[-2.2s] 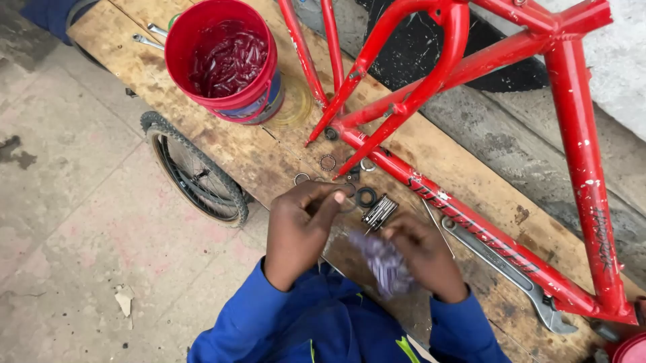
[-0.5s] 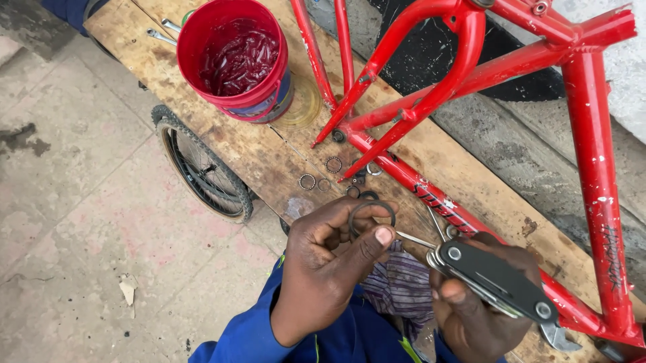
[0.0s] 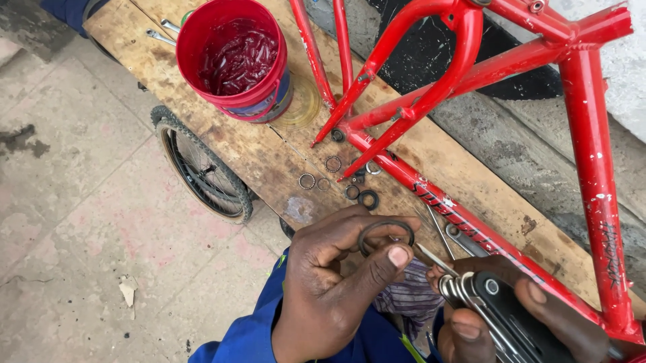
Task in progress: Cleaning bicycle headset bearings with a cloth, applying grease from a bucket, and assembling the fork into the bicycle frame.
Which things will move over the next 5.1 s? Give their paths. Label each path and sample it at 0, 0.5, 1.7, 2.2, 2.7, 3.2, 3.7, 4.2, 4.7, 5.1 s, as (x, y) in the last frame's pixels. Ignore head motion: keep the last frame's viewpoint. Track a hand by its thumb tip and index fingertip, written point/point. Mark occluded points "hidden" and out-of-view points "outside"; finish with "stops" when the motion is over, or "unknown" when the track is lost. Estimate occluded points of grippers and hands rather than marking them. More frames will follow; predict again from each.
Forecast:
dark metal headset ring: (387, 240) (389, 250) (391, 258) (386, 265) (377, 259) (369, 254) (374, 243) (376, 246) stops
black folding multi-tool: (502, 318) (502, 324) (488, 327) (465, 329) (441, 336) (531, 319) (495, 310) (490, 306) (498, 315) (498, 322)
left hand: (406, 246)/(409, 235) (412, 253)/(418, 239) (411, 249)/(422, 239) (404, 254)/(422, 250) (412, 272)/(425, 284) (384, 247)/(401, 237) (388, 238)/(403, 227) (392, 239)/(411, 231) (402, 245)/(423, 234) (395, 244)/(415, 235)
right hand: (473, 329)/(460, 304) (510, 283)/(455, 309) (448, 311)/(497, 293) (466, 324)/(448, 284) (437, 329)/(427, 300) (466, 317)/(485, 279) (434, 284)/(500, 268) (424, 276)/(490, 279) (430, 286)/(497, 288) (434, 291)/(503, 300)

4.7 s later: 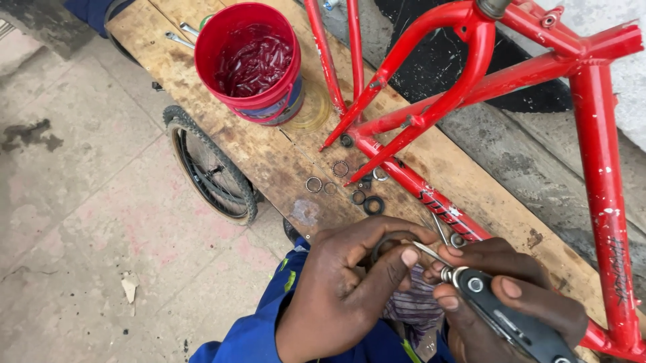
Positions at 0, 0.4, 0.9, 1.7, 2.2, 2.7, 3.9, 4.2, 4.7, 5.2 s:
dark metal headset ring: (396, 249) (391, 248) (392, 256) (389, 254) (385, 249) (397, 250) (361, 256) (378, 258) (345, 203) (333, 194)
black folding multi-tool: (508, 318) (508, 325) (496, 323) (471, 326) (467, 324) (443, 324) (420, 260) (410, 243) (374, 235) (411, 217)
purple striped cloth: (415, 302) (415, 302) (415, 302) (415, 302) (415, 302) (415, 302) (415, 302) (386, 290) (354, 256) (362, 244)
left hand: (414, 245)/(434, 236) (407, 244)/(427, 237) (410, 251)/(434, 252) (405, 244)/(427, 256) (400, 242)/(420, 242) (400, 242)/(422, 243) (372, 261)/(377, 261) (391, 263)/(394, 261) (349, 201)/(358, 198) (341, 190)/(347, 187)
right hand: (439, 288)/(508, 291) (443, 293)/(513, 303) (433, 288)/(496, 296) (417, 292)/(458, 299) (419, 297)/(452, 297) (441, 332)/(426, 307) (397, 269)/(403, 248) (387, 241)/(401, 227) (349, 237)/(361, 219) (391, 220)/(401, 204)

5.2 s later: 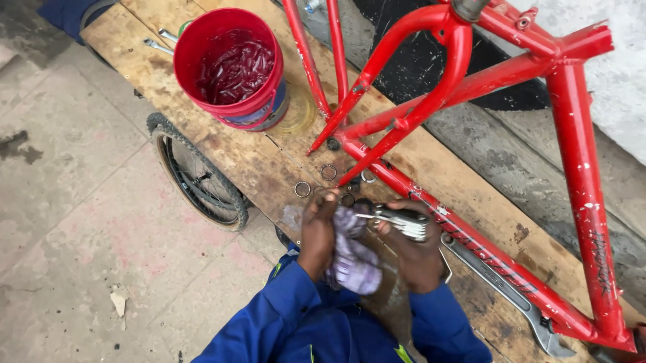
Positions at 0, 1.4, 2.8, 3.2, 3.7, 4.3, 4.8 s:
dark metal headset ring: (325, 199) (337, 198) (332, 212) (353, 223) (357, 213) (363, 212) (362, 211)
black folding multi-tool: (403, 221) (400, 237) (396, 246) hidden hidden hidden hidden
purple striped cloth: (351, 255) (343, 239) (285, 324) hidden hidden (304, 315) hidden
left hand: (333, 195)/(339, 191) (340, 198)/(348, 191) (340, 204)/(352, 202) (360, 216)/(371, 213) (356, 209)/(368, 215) (359, 209)/(373, 212) (355, 208)/(369, 209)
right hand: (383, 224)/(393, 207) (395, 240)/(394, 217) (364, 246)/(373, 250) (385, 219)/(383, 221) (368, 216)/(374, 212) (379, 214)/(382, 211) (369, 217)/(371, 217)

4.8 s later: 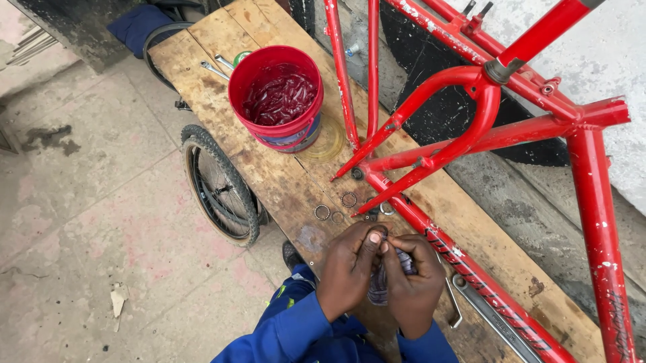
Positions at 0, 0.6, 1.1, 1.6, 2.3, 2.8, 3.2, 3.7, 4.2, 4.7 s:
dark metal headset ring: (382, 237) (387, 240) (406, 251) (414, 267) (432, 232) (441, 247) (448, 261) (447, 273) (441, 277) hidden
purple striped cloth: (385, 274) (383, 288) (408, 285) (444, 283) (422, 281) (428, 295) (437, 303) (447, 305) (446, 306) (452, 301)
left hand: (377, 233)/(389, 235) (382, 233)/(401, 233) (405, 252)/(416, 252) (411, 281)/(409, 279) (424, 238)/(443, 249) (436, 241)/(443, 274) (447, 257)/(440, 294) (446, 270)/(431, 305) (441, 277)/(425, 311) (449, 306)/(432, 325)
right hand: (387, 244)/(388, 244) (397, 240)/(398, 243) (420, 250)/(421, 258) (417, 270)/(425, 278) (448, 256)/(456, 249) (456, 259)/(452, 262) (465, 260)/(463, 272) (463, 269)/(461, 279) (452, 274)/(455, 281) (430, 271)/(435, 278)

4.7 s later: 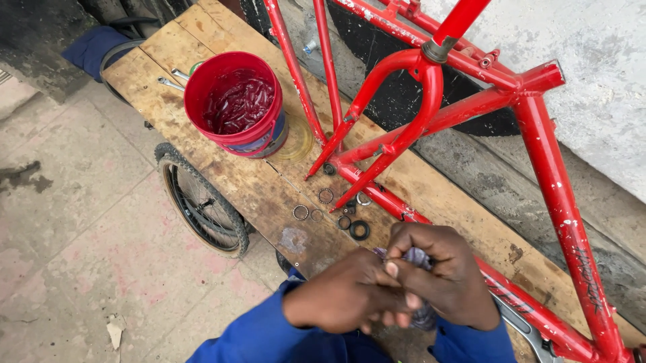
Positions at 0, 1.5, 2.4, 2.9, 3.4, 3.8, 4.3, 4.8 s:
dark metal headset ring: hidden (400, 231) (371, 257) (359, 279) (372, 282) (381, 275) (378, 262) (388, 252)
purple striped cloth: (419, 284) (395, 273) (370, 303) (369, 312) (374, 326) (376, 320) (389, 301) (388, 295)
left hand: (418, 288)/(406, 310) (394, 230)/(405, 260) (358, 256)/(376, 272) (348, 274)/(353, 305) (367, 286)/(359, 311) (372, 271)/(378, 298) (373, 261)/(377, 273) (374, 256)/(387, 274)
right hand: (395, 258)/(402, 264) (416, 241)/(416, 246) (391, 263)/(387, 266) (372, 282)/(372, 291) (377, 292)/(376, 299) (396, 275)/(392, 280) (392, 262)/(387, 270) (406, 251)/(401, 257)

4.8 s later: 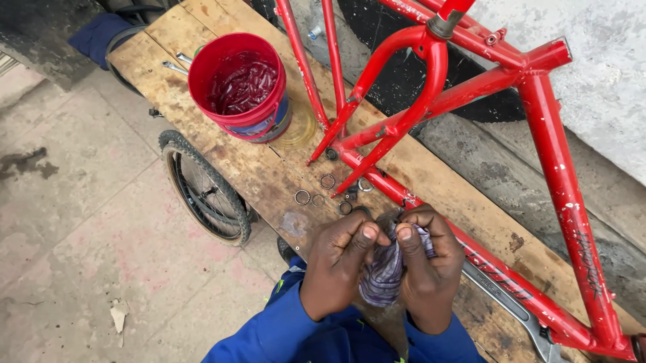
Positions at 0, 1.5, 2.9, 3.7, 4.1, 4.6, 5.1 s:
dark metal headset ring: (387, 227) (392, 222) (337, 235) (337, 222) (359, 194) (377, 181) (472, 77)
purple striped cloth: (386, 269) (381, 264) (360, 226) (353, 209) (352, 150) stops
left hand: (372, 227)/(385, 249) (379, 227)/(386, 238) (360, 237)/(334, 240) (355, 222)/(335, 226) (358, 188)/(364, 201) (362, 171)/(367, 195) (378, 117)/(364, 104)
right hand: (404, 226)/(400, 233) (404, 214)/(401, 218) (373, 220)/(383, 231) (353, 247)/(369, 239) (356, 216)/(361, 194) (364, 205)/(385, 167) (456, 90)/(490, 59)

